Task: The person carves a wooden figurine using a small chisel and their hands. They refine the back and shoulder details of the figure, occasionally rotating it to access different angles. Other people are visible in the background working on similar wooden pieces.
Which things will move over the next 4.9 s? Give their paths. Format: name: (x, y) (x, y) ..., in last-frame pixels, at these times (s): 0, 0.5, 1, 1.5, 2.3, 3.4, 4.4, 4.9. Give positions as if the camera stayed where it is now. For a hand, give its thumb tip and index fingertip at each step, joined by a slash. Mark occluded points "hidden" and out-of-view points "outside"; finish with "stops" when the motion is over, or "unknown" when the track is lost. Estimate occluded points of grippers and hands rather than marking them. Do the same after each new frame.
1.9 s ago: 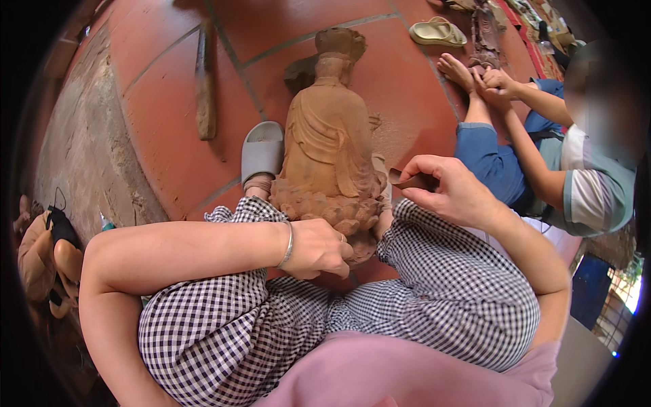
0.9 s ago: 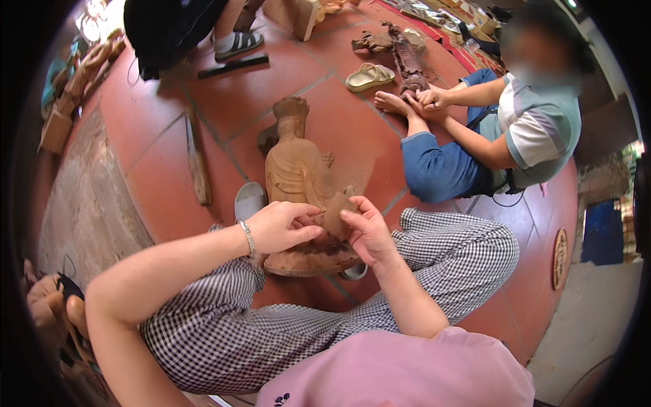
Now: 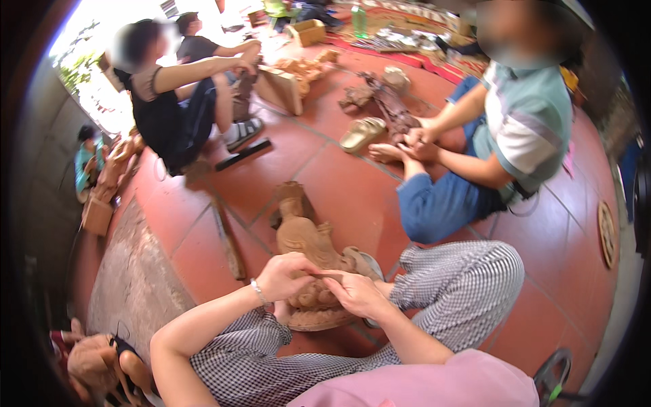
brown sandpaper piece: (319, 276) (311, 274) (327, 265) (336, 272) (315, 259) (316, 251) (331, 263) (321, 252)
left hand: (312, 279)/(315, 271) (306, 277)/(308, 273) (316, 273)/(312, 256) (295, 300)/(294, 283) (300, 298)/(299, 277) stops
right hand: (323, 281)/(319, 273) (318, 282)/(313, 268) (324, 272)/(321, 259) (335, 278)/(336, 265) (314, 269)/(316, 254) (314, 264)/(315, 251) (325, 279)/(323, 265) (320, 271)/(316, 258)

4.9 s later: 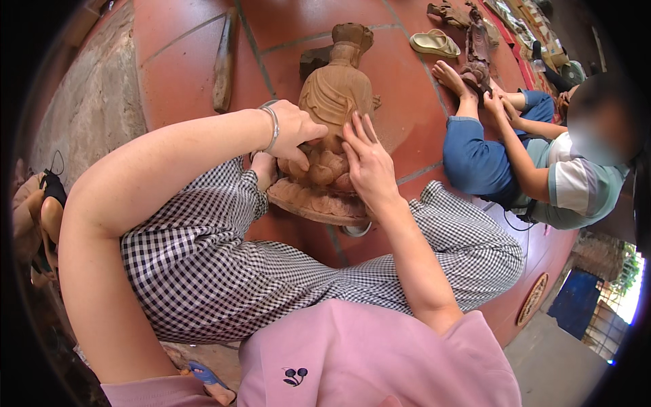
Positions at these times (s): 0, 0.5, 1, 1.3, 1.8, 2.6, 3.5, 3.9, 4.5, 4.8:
brown sandpaper piece: (360, 126) (356, 138) (360, 117) (362, 117) (377, 112) (374, 140) (360, 141) (359, 147) (358, 134) (359, 131)
right hand: (346, 147)/(347, 128) (351, 149)/(347, 134) (350, 137)/(347, 121) (351, 136)/(349, 120) (374, 120)/(372, 111) (359, 138)/(365, 130) (347, 144)/(359, 142) (348, 142)/(360, 141) (347, 141)/(361, 142) (347, 135)/(359, 138)

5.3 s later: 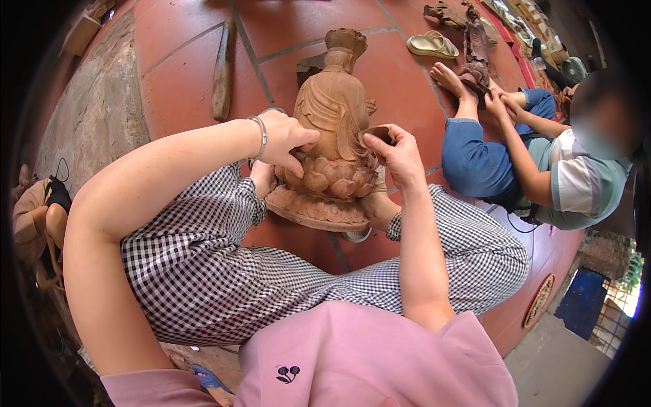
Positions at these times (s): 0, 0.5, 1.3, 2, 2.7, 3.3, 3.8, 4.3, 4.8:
brown sandpaper piece: (376, 136) (357, 151) (349, 142) (356, 127) (356, 121) (356, 140) (355, 147) (379, 123) (386, 119)
left hand: (294, 175)/(299, 146) (295, 177)/(300, 147) (296, 177)/(300, 146) (297, 176)/(301, 145) (296, 175)/(301, 146) (296, 175)/(300, 147) (294, 176)/(299, 147) (297, 174)/(319, 140) (293, 181)/(329, 123)
right hand: (361, 136)/(368, 134) (346, 149)/(359, 148) (341, 133)/(352, 139) (344, 123)/(353, 129) (344, 119)/(353, 126) (343, 141)/(359, 142) (343, 143)/(357, 144) (365, 117)/(373, 127) (375, 113)/(380, 119)

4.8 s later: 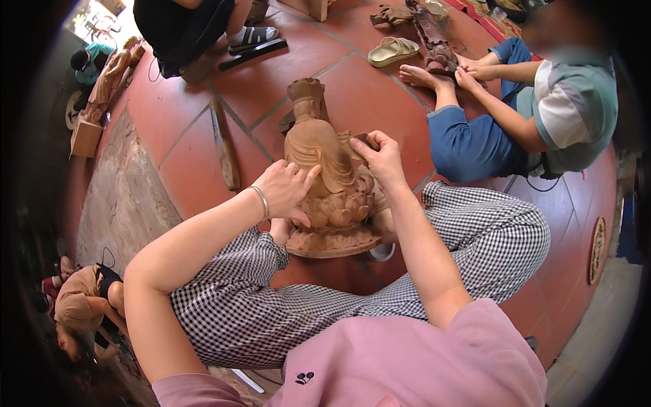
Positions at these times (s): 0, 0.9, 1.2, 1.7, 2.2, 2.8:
brown sandpaper piece: (361, 143) (333, 178) (332, 181) (331, 171) (333, 178) (326, 170)
right hand: (350, 143)/(357, 145) (327, 177)/(338, 174) (327, 181)/(338, 177) (332, 170)/(336, 166) (337, 175)/(335, 171) (333, 169)/(332, 165)

